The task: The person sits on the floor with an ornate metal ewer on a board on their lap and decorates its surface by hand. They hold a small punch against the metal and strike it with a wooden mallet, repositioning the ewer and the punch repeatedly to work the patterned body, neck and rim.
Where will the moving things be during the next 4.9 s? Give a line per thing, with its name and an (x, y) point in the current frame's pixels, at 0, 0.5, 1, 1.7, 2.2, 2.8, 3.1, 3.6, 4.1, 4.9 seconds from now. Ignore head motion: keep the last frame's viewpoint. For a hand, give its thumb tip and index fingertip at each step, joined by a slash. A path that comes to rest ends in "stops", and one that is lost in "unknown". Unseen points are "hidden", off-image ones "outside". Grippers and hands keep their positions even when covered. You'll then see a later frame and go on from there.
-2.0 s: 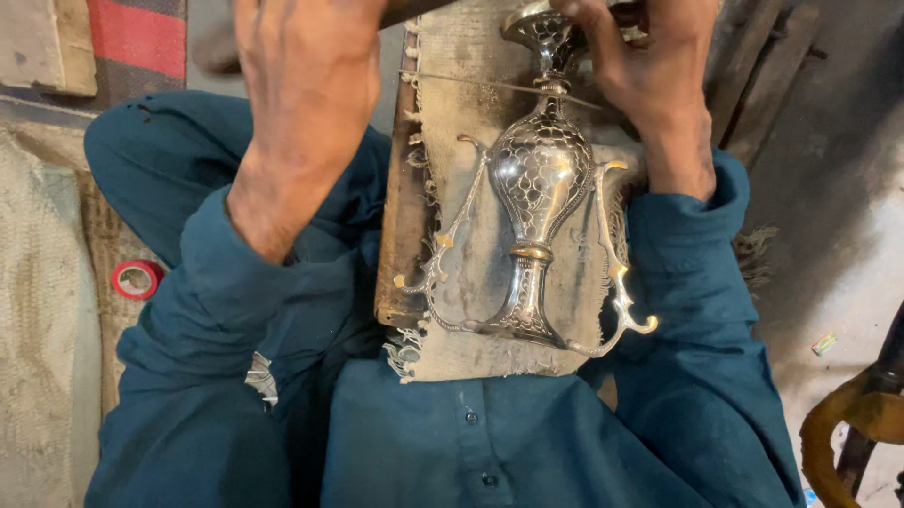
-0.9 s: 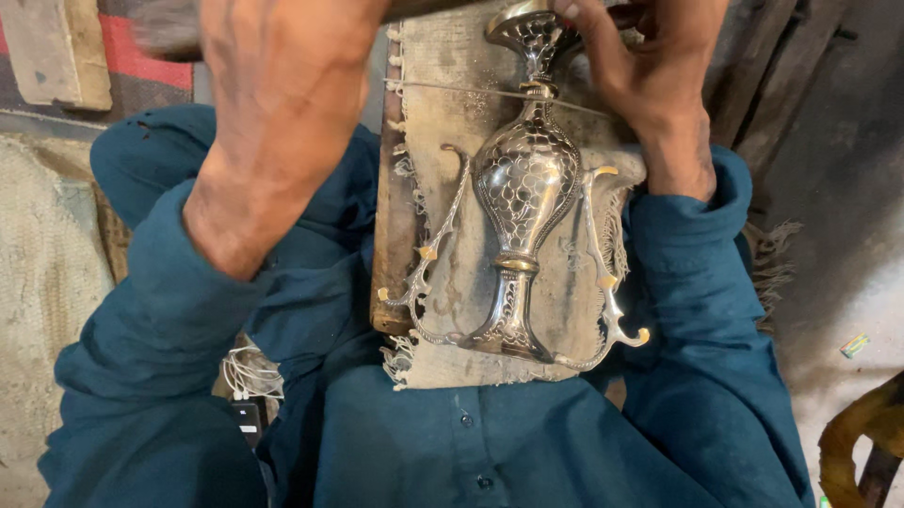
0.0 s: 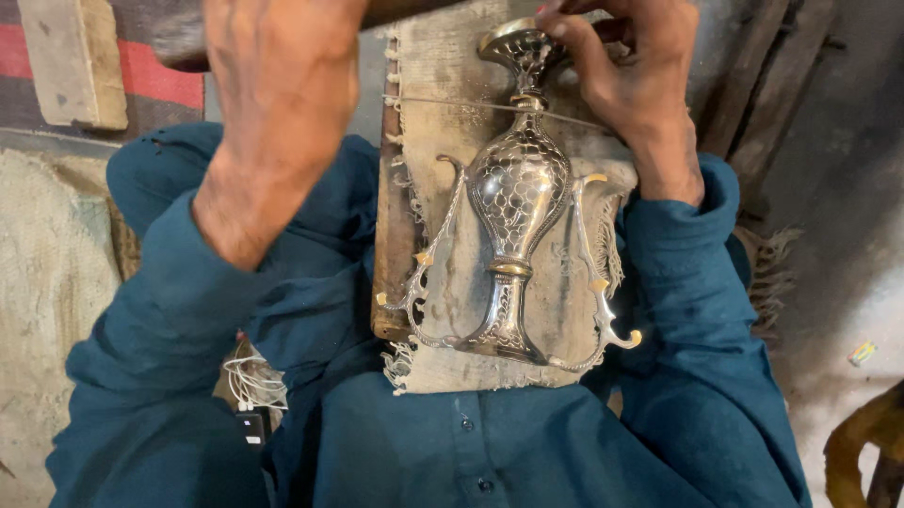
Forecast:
wooden mallet: (388, 10) (389, 16) (420, 2) (435, 2) outside outside outside outside (380, 6) (456, 10)
small metal punch: hidden hidden (584, 10) (585, 10) (586, 9) (604, 12) (603, 15) (594, 22) (611, 22) (601, 38)
left hand: (326, 33)/outside (346, 65)/outside (350, 26)/outside (343, 20)/outside unknown
right hand: (565, 19)/(565, 17) (579, 14)/outside (567, 12)/outside (571, 25)/(587, 5) (581, 24)/outside (586, 27)/outside (584, 24)/outside (590, 27)/outside (603, 33)/(613, 15) (593, 53)/(617, 35)

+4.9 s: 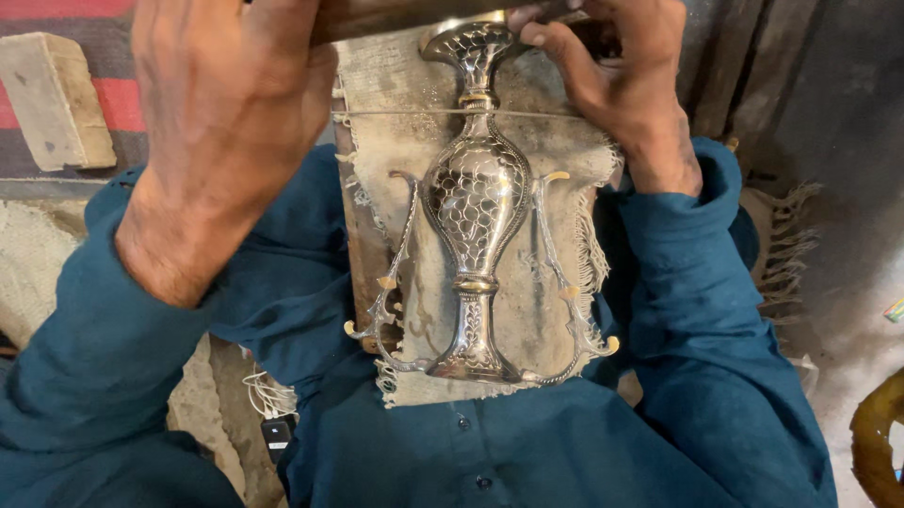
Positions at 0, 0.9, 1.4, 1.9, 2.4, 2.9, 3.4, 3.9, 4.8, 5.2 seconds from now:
wooden mallet: (370, 14) (362, 12) (378, 12) (262, 107) (285, 134) (302, 99) (303, 94) (316, 84) (271, 83) (304, 17)
small metal punch: (551, 11) (557, 14) (560, 16) (559, 45) hidden hidden hidden hidden outside outside
ornate two-handled metal ewer: (477, 202) (476, 201) (475, 201) (482, 202) (495, 202) (497, 199) (506, 195) (503, 196) stops
left hand: (270, 44)/(306, 10) (257, 20)/outside (268, 63)/outside (305, 186)/(274, 152) (338, 204)/(302, 160) (300, 162)/(238, 92) (292, 118)/(268, 70) (284, 107)/(272, 66) (318, 161)/(247, 78) (291, 92)/outside
right hand: (546, 30)/(568, 6) (546, 32)/(565, 12) (549, 27)/outside (592, 13)/outside (467, 28)/(470, 12) (462, 41)/(457, 29) (478, 39)/(473, 28) unknown

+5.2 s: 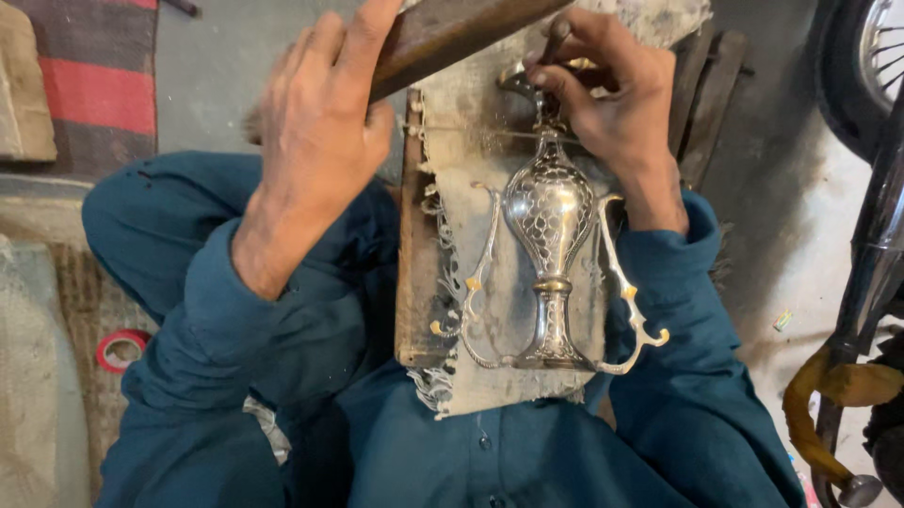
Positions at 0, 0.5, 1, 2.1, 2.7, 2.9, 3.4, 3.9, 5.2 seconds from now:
wooden mallet: (424, 42) (415, 49) (404, 48) (376, 92) (378, 70) (378, 60) (410, 50) (273, 73) (440, 20)
small metal punch: (554, 42) (548, 47) (544, 47) (542, 60) (540, 58) (539, 54) (532, 43) (597, 41) (582, 49)
left hand: (376, 105)/outside (380, 76)/(408, 16) (364, 71)/(387, 11) (386, 146)/(353, 67) (359, 110)/(369, 31) (357, 107)/(369, 30) (349, 115)/(368, 24) (390, 181)/(341, 97) (381, 47)/outside
right hand: (544, 70)/(557, 26) (541, 77)/(554, 29) (544, 76)/(556, 36) (545, 73)/(550, 57) (545, 78)/(550, 57) (544, 76)/(550, 56) (551, 71)/(546, 32) (582, 56)/(602, 36) (560, 76)/(592, 21)

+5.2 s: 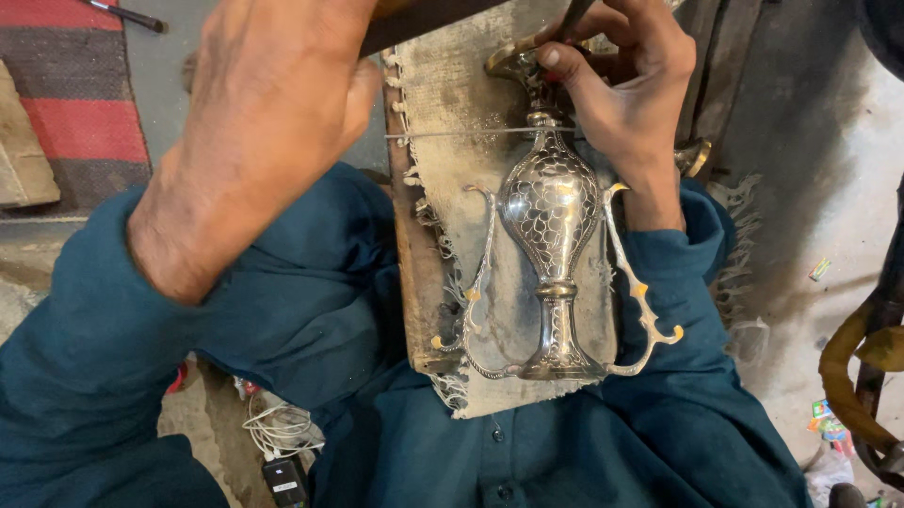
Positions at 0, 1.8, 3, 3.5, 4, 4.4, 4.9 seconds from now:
wooden mallet: (403, 20) outside (330, 126) (418, 69) (409, 41) (431, 33) (456, 24)
ornate two-handled metal ewer: (548, 213) (544, 213) (532, 209) stops
left hand: (344, 57)/(373, 3) (322, 13)/outside (379, 217)/(333, 158) (372, 153)/(381, 52) (396, 79)/(408, 5) unknown
right hand: (550, 53)/outside (542, 52)/outside (561, 48)/(570, 31) (556, 47)/(573, 28) (552, 50)/(566, 26) (550, 51)/(565, 28) (547, 49)/(562, 9)

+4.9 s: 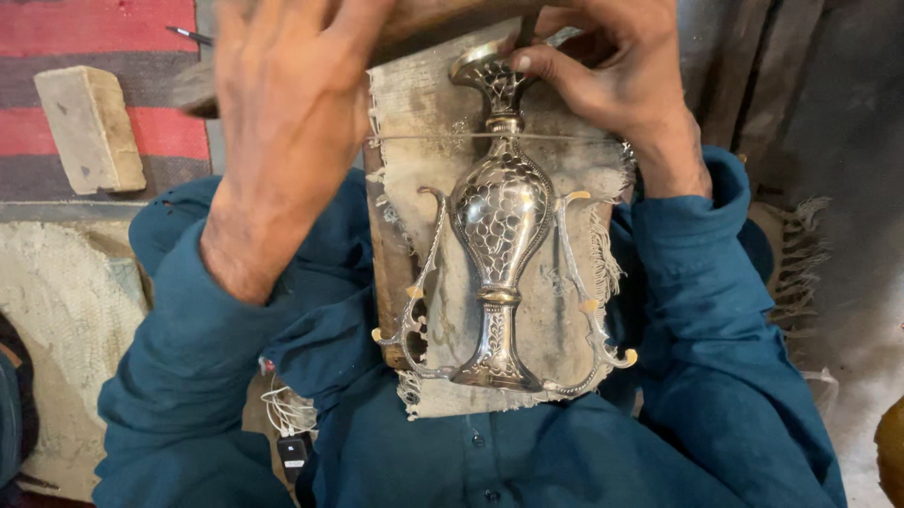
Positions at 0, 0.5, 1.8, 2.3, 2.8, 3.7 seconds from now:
wooden mallet: (403, 31) (393, 26) (408, 49) (392, 84) (403, 82) (387, 72)
small metal punch: (527, 30) (527, 28) (523, 55) (523, 51) hidden hidden
left hand: (347, 64)/outside (335, 83)/outside (325, 107)/(355, 4) (365, 148)/(339, 61) (336, 149)/(338, 59) (306, 126)/(329, 41)
right hand: (521, 55)/(530, 15) (521, 55)/(525, 24) (521, 63)/(519, 33) (532, 73)/(536, 46) unknown

